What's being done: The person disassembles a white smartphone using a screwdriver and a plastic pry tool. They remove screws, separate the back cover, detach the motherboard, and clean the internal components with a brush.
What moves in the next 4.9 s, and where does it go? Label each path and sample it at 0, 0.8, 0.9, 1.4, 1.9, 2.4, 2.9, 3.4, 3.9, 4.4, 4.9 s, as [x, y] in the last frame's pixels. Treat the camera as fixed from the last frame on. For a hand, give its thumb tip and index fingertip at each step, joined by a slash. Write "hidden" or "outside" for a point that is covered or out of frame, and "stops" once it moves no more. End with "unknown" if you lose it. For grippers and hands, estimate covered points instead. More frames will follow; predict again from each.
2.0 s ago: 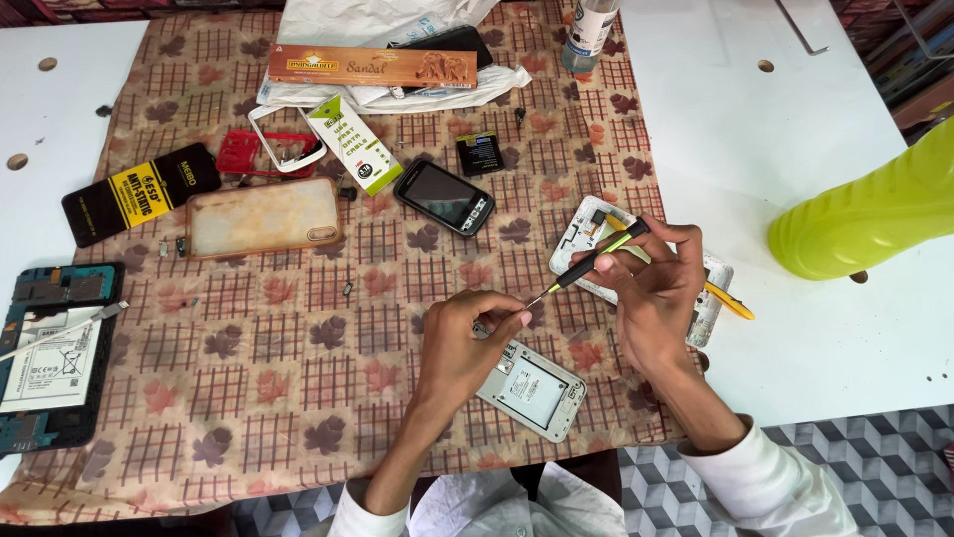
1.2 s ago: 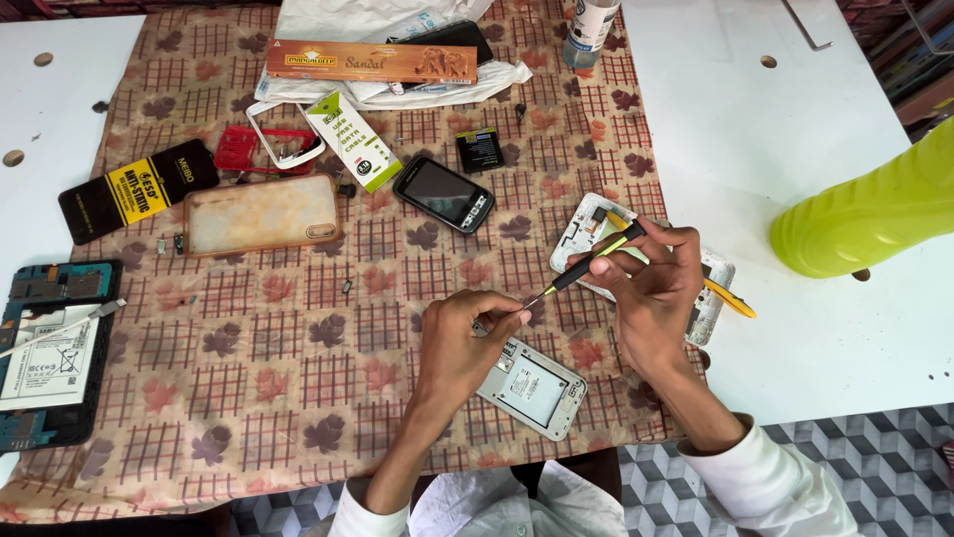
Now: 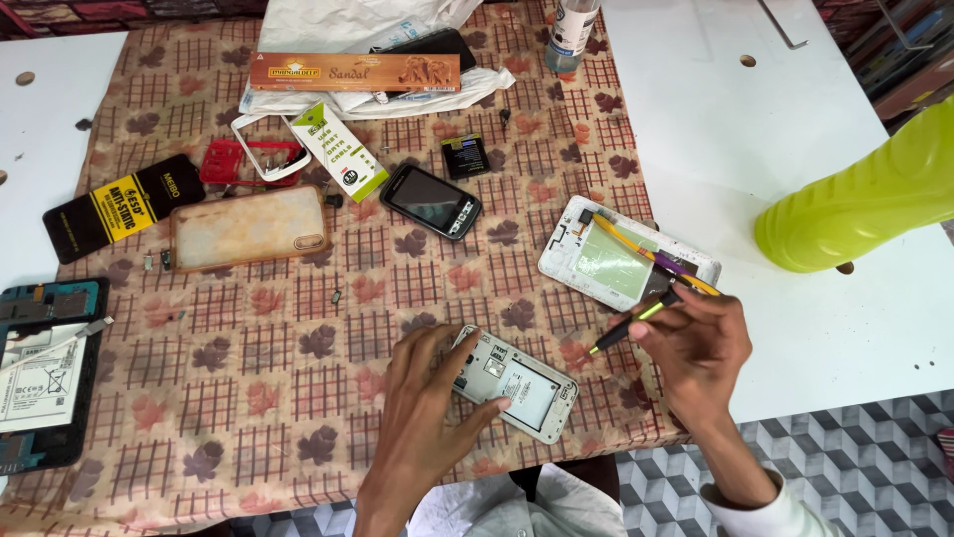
black and green screwdriver: [632, 321] [621, 358] [620, 357] [598, 363] [598, 371] [605, 369] [607, 373] [604, 373] [602, 360] stops
left hand: [505, 410]/[472, 335] [507, 434]/[477, 336] stops
right hand: [637, 328]/[674, 294] [632, 367]/[666, 337] [630, 368]/[663, 338] [590, 392]/[617, 353] [582, 390]/[610, 359] [570, 379]/[616, 349] [570, 383]/[636, 346] [587, 385]/[622, 359] [585, 375]/[615, 349] [571, 377]/[610, 348] [575, 375]/[633, 341]

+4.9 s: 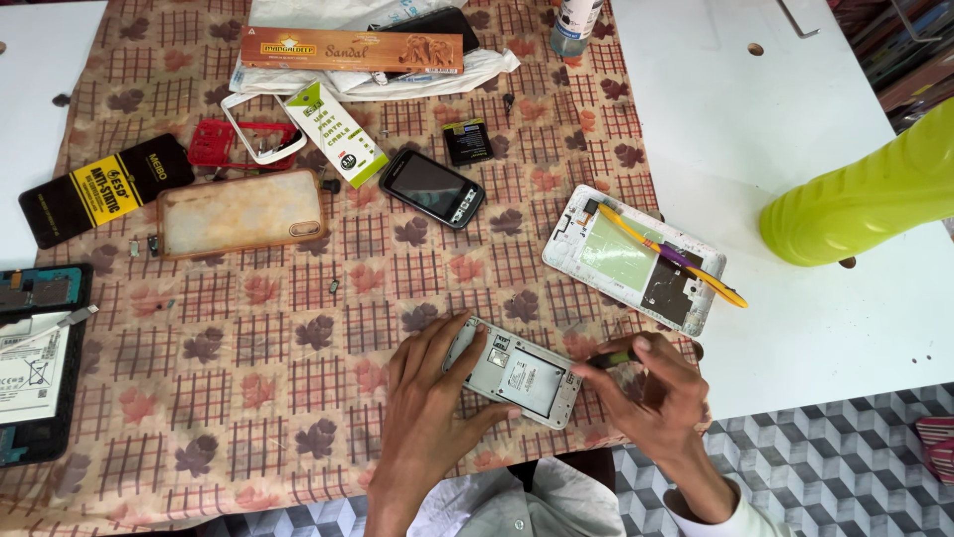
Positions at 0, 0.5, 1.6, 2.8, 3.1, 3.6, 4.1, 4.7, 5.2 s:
black and green screwdriver: [611, 358] [596, 361] [596, 375] [597, 380] [596, 366] [600, 365] [623, 349] [575, 276] [573, 296]
right hand: [579, 369]/[641, 336] [576, 391]/[617, 356] [569, 381]/[615, 359] [584, 381]/[615, 376] [586, 382]/[615, 365] [586, 374]/[621, 349] [595, 367]/[654, 338] [558, 292]/[600, 257] [556, 317]/[597, 274]

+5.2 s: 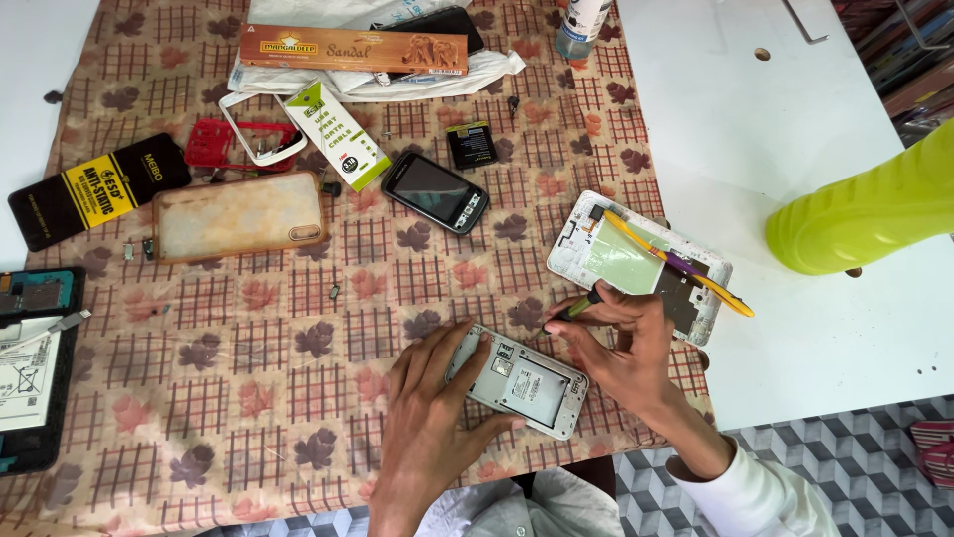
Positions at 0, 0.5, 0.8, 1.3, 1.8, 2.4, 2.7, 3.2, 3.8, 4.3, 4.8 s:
black and green screwdriver: [577, 306] [600, 323] [604, 330] [601, 336] [605, 333] [605, 335] stops
left hand: [519, 431]/[482, 346] [520, 438]/[480, 339] [523, 413]/[508, 359] [544, 402]/[530, 373] [538, 394]/[531, 383] [535, 392]/[530, 377] [527, 390]/[526, 374] stops
right hand: [559, 326]/[601, 284] [594, 330]/[661, 289] [594, 338]/[653, 289] [597, 341]/[654, 291] [600, 342]/[657, 290] [598, 341]/[660, 296] [600, 340]/[666, 299] stops

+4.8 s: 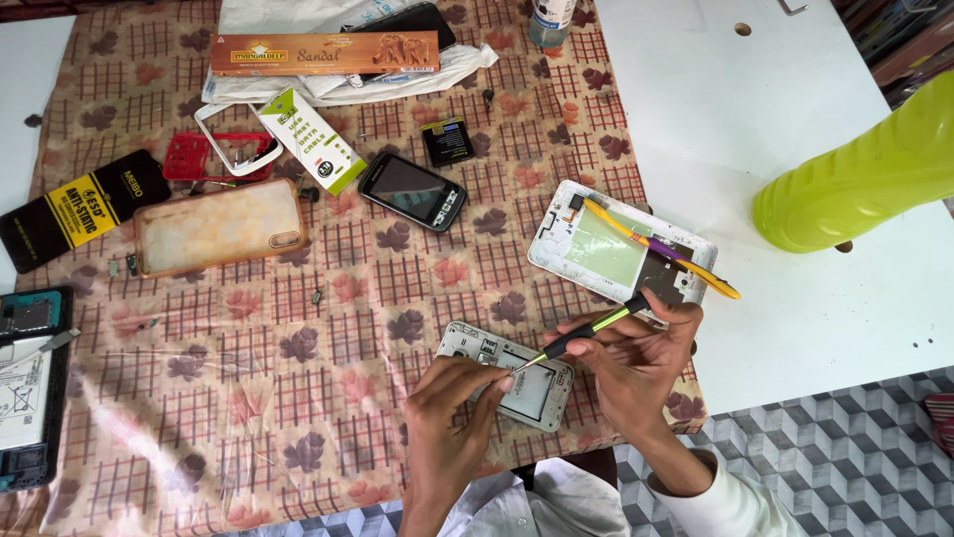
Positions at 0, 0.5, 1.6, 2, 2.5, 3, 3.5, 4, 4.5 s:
black and green screwdriver: [584, 331] [586, 327] [624, 385] [623, 386] [603, 412] [582, 387] [572, 395] [587, 391] [581, 389]
left hand: [505, 384]/[503, 369] [513, 383]/[509, 370] [510, 422]/[479, 335] [511, 420]/[477, 335] [511, 421]/[476, 335] [506, 419]/[476, 334] [498, 413]/[475, 333] stops
right hand: [576, 336]/[643, 292] [582, 333]/[646, 284] [622, 396]/[677, 364] [619, 397]/[666, 363] [584, 424]/[632, 409] [576, 406]/[592, 378] [568, 409]/[576, 392] [562, 394]/[607, 371] [550, 410]/[601, 380]

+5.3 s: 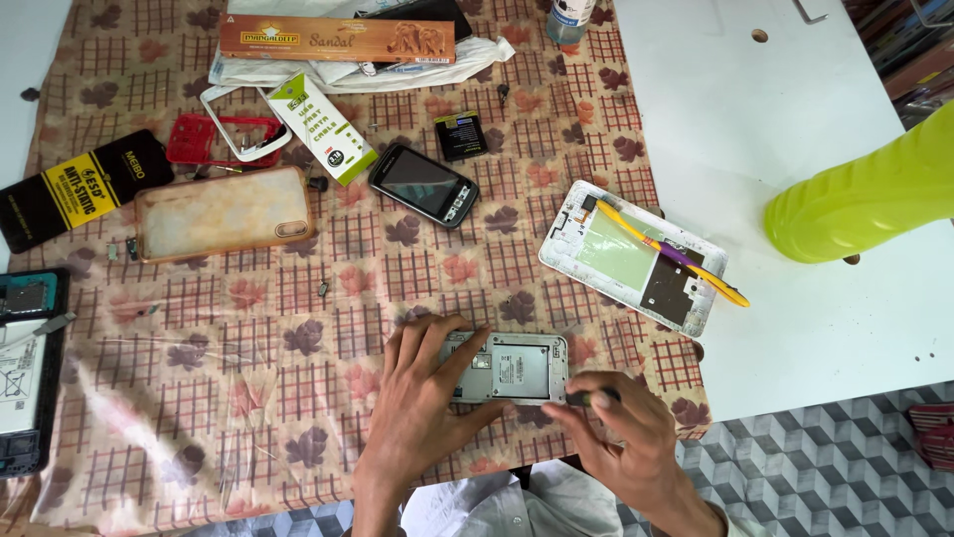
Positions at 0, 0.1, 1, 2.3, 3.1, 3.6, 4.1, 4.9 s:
black and green screwdriver: [590, 398] [577, 393] [583, 403] [610, 320] [561, 259] [581, 256] stops
left hand: [500, 415]/[482, 335] [500, 416]/[481, 334] [502, 418]/[481, 336] [505, 417]/[480, 332] [505, 415]/[478, 333] [503, 380]/[479, 322] [519, 327]/[505, 307] [485, 314]/[487, 303]
right hand: [549, 407]/[591, 380] [558, 419]/[586, 394] [568, 412]/[597, 394] [589, 341]/[649, 291] [542, 277]/[579, 236] [571, 264]/[631, 216] stops

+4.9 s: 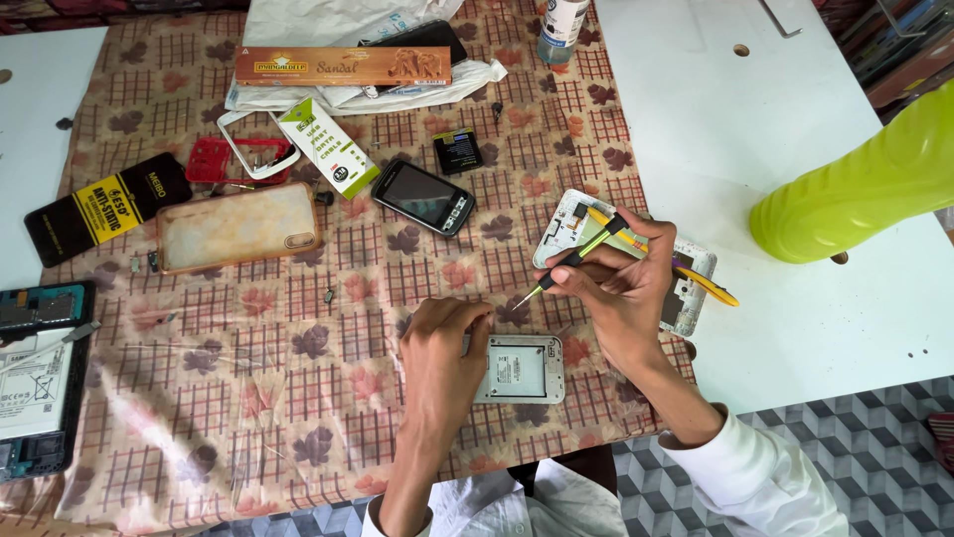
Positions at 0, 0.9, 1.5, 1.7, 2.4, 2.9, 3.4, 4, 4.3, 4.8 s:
black and green screwdriver: [572, 261] [608, 290] [600, 303] [606, 310] [611, 323] stops
left hand: [483, 319]/[485, 308] [511, 352]/[510, 335] [519, 359]/[514, 342] [510, 357]/[508, 341] [516, 354]/[521, 341] [516, 354]/[520, 341] [525, 359]/[523, 341] [522, 355]/[525, 337] [522, 355]/[525, 338] [529, 359]/[525, 337]
right hand: [560, 268]/[615, 219] [593, 301]/[670, 243] [586, 314]/[661, 260] [594, 316]/[676, 271] [597, 327]/[685, 298] stops

